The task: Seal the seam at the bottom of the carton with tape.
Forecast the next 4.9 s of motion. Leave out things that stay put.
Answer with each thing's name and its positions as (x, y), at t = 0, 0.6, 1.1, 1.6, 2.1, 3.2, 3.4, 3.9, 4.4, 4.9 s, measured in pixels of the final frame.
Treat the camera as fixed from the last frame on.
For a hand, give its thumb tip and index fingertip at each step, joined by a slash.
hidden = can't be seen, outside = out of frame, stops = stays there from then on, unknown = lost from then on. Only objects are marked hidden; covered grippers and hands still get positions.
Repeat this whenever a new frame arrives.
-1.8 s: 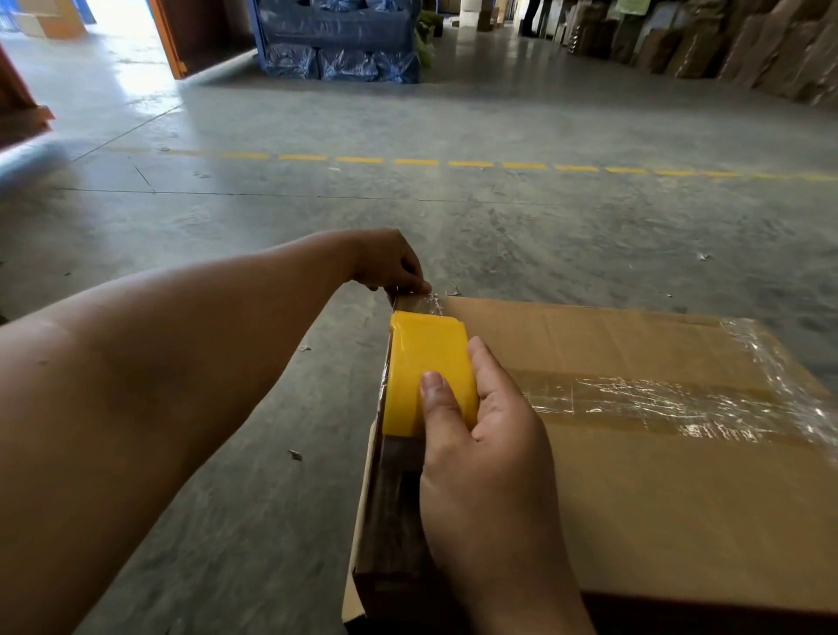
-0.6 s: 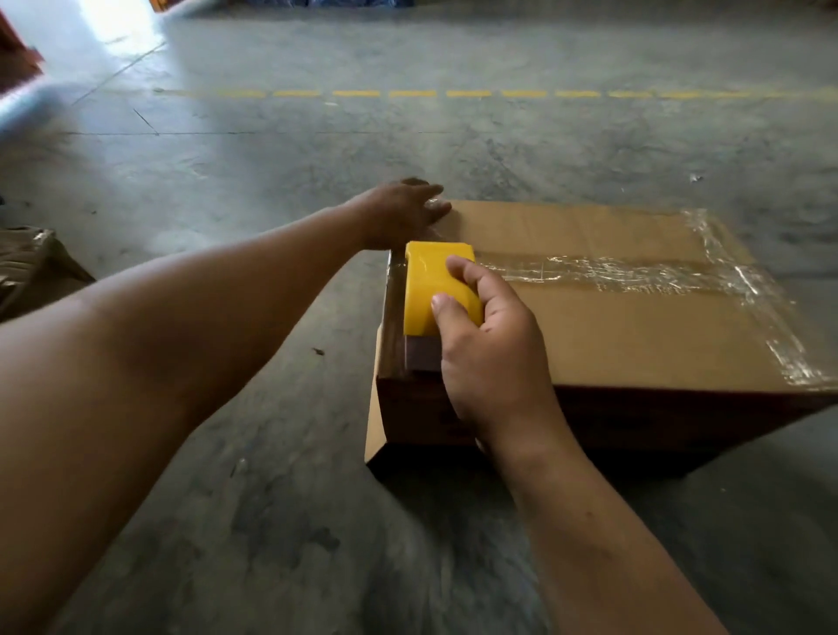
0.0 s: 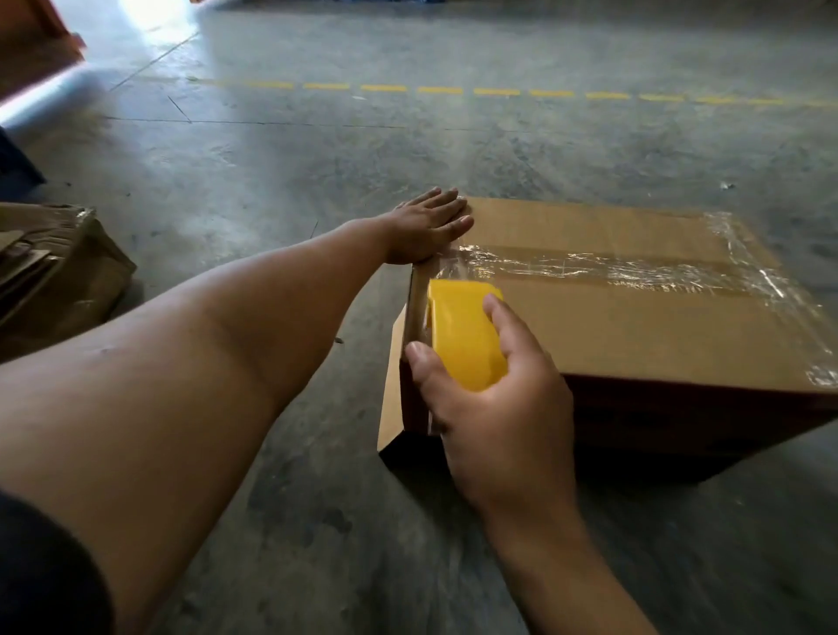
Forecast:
brown cardboard carton: (609, 334) (609, 334) (609, 334) (609, 334) (609, 334) (609, 334) (609, 334) (609, 334) (609, 334) (578, 341)
yellow tape dispenser with tape roll: (466, 335) (447, 373) (456, 465) (450, 545) (468, 526) (482, 503) (502, 510) (643, 388) (649, 231) outside
left hand: (452, 233)/(459, 202) (476, 256)/(455, 217) (485, 266)/(458, 208) (513, 311)/(477, 241) (514, 328)/(479, 249) (512, 403)/(494, 277) (523, 385)/(495, 274) (516, 297)/(494, 243) (548, 263)/(515, 215) (565, 264)/(516, 228)
right hand: (414, 341)/(494, 274) (401, 370)/(482, 297) (403, 476)/(488, 389) (392, 560)/(478, 446) (427, 539)/(490, 453) (501, 464)/(504, 444) (526, 475)/(521, 437) (635, 333)/(628, 288) (627, 241)/(636, 195) outside

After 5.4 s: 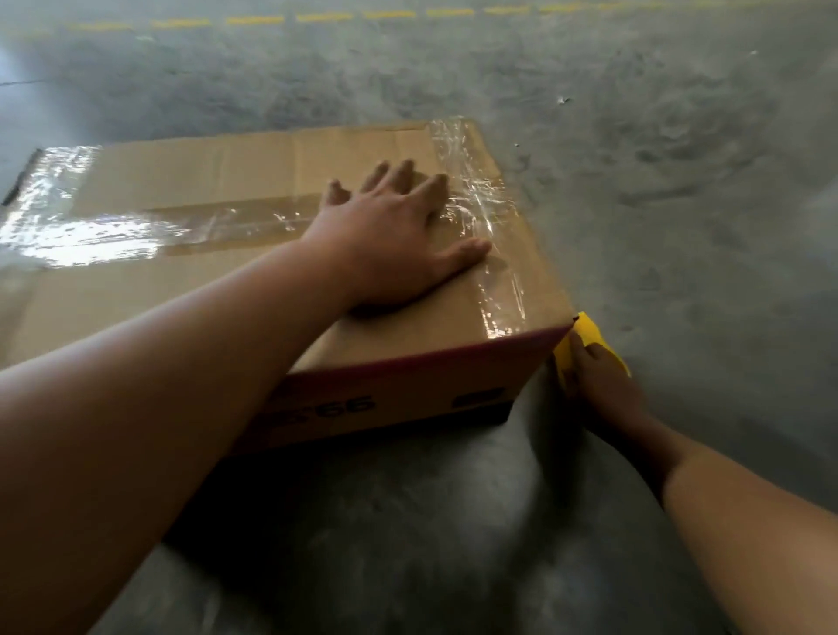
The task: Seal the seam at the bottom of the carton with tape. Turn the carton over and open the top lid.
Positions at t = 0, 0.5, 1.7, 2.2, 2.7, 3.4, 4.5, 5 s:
brown cardboard carton: (281, 288) (293, 276) (164, 236) (223, 322) (231, 318) (149, 297) (254, 309) (243, 319)
yellow tape dispenser with tape roll: (587, 348) (583, 348) (575, 382) stops
left hand: (488, 243)/(446, 169) (534, 239)/(498, 164) outside (50, 412)/outside outside (22, 411)/outside (159, 468)/(45, 379) (135, 461)/(52, 378)
right hand: (566, 368)/(577, 337) (563, 388)/(570, 342) (412, 100)/outside (413, 331)/(455, 257) (414, 163)/(450, 131) (410, 312)/(486, 183) (392, 414)/(426, 323) (386, 402)/(424, 323)

